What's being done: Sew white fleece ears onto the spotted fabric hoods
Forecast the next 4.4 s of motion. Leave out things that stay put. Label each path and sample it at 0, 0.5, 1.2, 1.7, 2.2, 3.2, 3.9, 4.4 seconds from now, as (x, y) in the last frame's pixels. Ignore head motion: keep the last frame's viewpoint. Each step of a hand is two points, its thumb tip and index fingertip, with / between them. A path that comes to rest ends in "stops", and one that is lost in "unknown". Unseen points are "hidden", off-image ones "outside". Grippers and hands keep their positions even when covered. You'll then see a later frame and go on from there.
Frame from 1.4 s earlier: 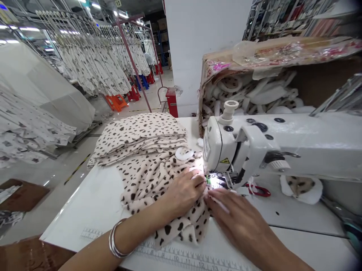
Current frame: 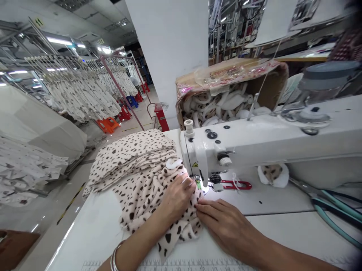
spotted fabric hood with white fleece ears: (158, 202) (155, 213) (144, 255) (165, 234) (185, 212) (188, 205) (193, 207) (196, 212)
left hand: (190, 188)/(197, 186) (180, 202)/(192, 192) (168, 212)/(168, 208) (179, 200)/(187, 189) (189, 202)/(195, 192) (191, 237)/(195, 225) (208, 251)/(202, 214) (220, 270)/(199, 210)
right hand: (210, 217)/(195, 214) (235, 180)/(226, 176) (199, 259)/(193, 259) (197, 240)/(184, 228) (210, 228)/(208, 220) (213, 227)/(206, 217) (222, 230)/(217, 221) (216, 224)/(210, 220)

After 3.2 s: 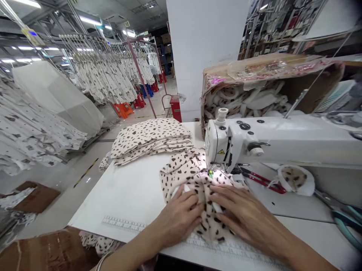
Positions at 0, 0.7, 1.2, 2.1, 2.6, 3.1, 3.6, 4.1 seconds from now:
spotted fabric hood with white fleece ears: (201, 188) (204, 191) (207, 196) (209, 194) (205, 192) (204, 190) (208, 199) (206, 182)
left hand: (201, 214)/(205, 206) (214, 229)/(212, 198) (224, 245)/(211, 194) (216, 238)/(214, 204) (223, 240)/(222, 209) (232, 218)/(230, 209) (219, 200)/(211, 177) (211, 202)/(212, 191)
right hand: (223, 210)/(217, 202) (231, 215)/(226, 208) (226, 209)/(219, 205) (234, 214)/(224, 201) (234, 210)/(227, 197) (240, 184)/(235, 180) (223, 196)/(217, 180) (229, 194)/(218, 185)

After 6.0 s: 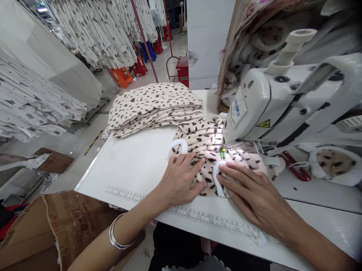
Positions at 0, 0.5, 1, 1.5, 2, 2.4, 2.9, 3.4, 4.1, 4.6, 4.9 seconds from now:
spotted fabric hood with white fleece ears: (214, 157) (213, 159) (214, 158) (213, 155) (215, 156) (215, 158) (212, 156) (212, 160) (213, 152) (213, 147) (214, 146)
left hand: (207, 182)/(206, 159) (201, 186)/(202, 174) (184, 173)/(193, 164) (212, 171)/(221, 167) (205, 162)/(220, 160) (218, 188)/(227, 185) (212, 188)/(226, 186) (204, 185)/(208, 157) (220, 179)/(224, 169) (224, 166)/(222, 165) (221, 158)/(218, 162)
right hand: (232, 190)/(216, 177) (232, 192)/(216, 179) (232, 192)/(219, 176) (232, 192)/(226, 170) (231, 193)/(221, 173) (247, 184)/(236, 171) (238, 187)/(223, 178) (232, 192)/(219, 182) (230, 190)/(220, 180) (236, 178)/(227, 166) (238, 171)/(227, 159)

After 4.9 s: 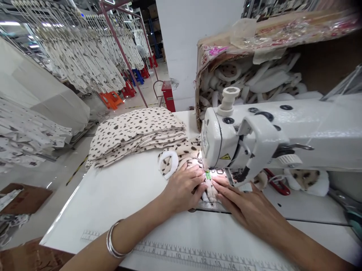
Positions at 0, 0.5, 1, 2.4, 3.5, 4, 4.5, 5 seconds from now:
spotted fabric hood with white fleece ears: (198, 169) (197, 167) (195, 166) (190, 158) (187, 159) (188, 161) (218, 188) (212, 183)
left hand: (205, 182)/(204, 186) (205, 182)/(205, 181) (203, 182)/(205, 181) (189, 178)/(206, 178) (191, 176)/(194, 162) (183, 185)/(188, 188) (199, 190)/(204, 188) (192, 187)/(195, 177)
right hand: (222, 194)/(212, 181) (220, 195)/(212, 181) (224, 196)/(213, 187) (224, 187)/(211, 180) (234, 174)/(229, 176) (245, 179)/(234, 187) (272, 187)/(256, 184) (232, 190)/(227, 180)

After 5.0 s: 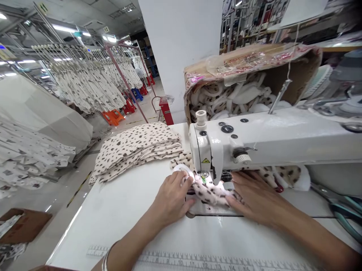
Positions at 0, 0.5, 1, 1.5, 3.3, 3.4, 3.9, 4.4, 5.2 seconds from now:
spotted fabric hood with white fleece ears: (208, 188) (205, 196) (204, 192) (191, 190) (192, 186) (192, 186) (194, 189) stops
left hand: (191, 193)/(193, 184) (187, 219)/(199, 219) (177, 180)/(187, 167) (168, 200)/(179, 193) (192, 195)/(197, 179) (193, 195)/(198, 180) (194, 200)/(198, 185) (194, 200)/(196, 183) (192, 203)/(197, 185)
right hand: (228, 194)/(223, 185) (222, 212)/(220, 188) (214, 204)/(215, 183) (228, 198)/(214, 193) (215, 194)/(224, 192) (216, 199)/(227, 190) (223, 211)/(222, 195) (232, 194)/(228, 193) (237, 208)/(226, 188)

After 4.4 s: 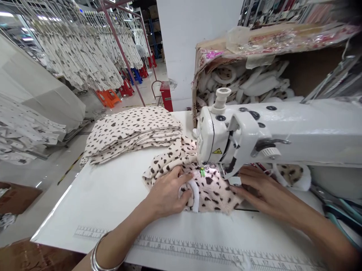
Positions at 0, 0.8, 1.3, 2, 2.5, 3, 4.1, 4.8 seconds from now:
left hand: (190, 190)/(194, 174) (188, 193)/(195, 176) (190, 193)/(195, 182) (189, 192)/(201, 181) (187, 194)/(204, 195) (187, 194)/(196, 179) (165, 178)/(179, 175) (168, 200)/(184, 190)
right hand: (231, 188)/(226, 186) (232, 201)/(223, 181) (229, 199)/(223, 189) (228, 176)/(232, 171) (239, 172)/(241, 163) unknown

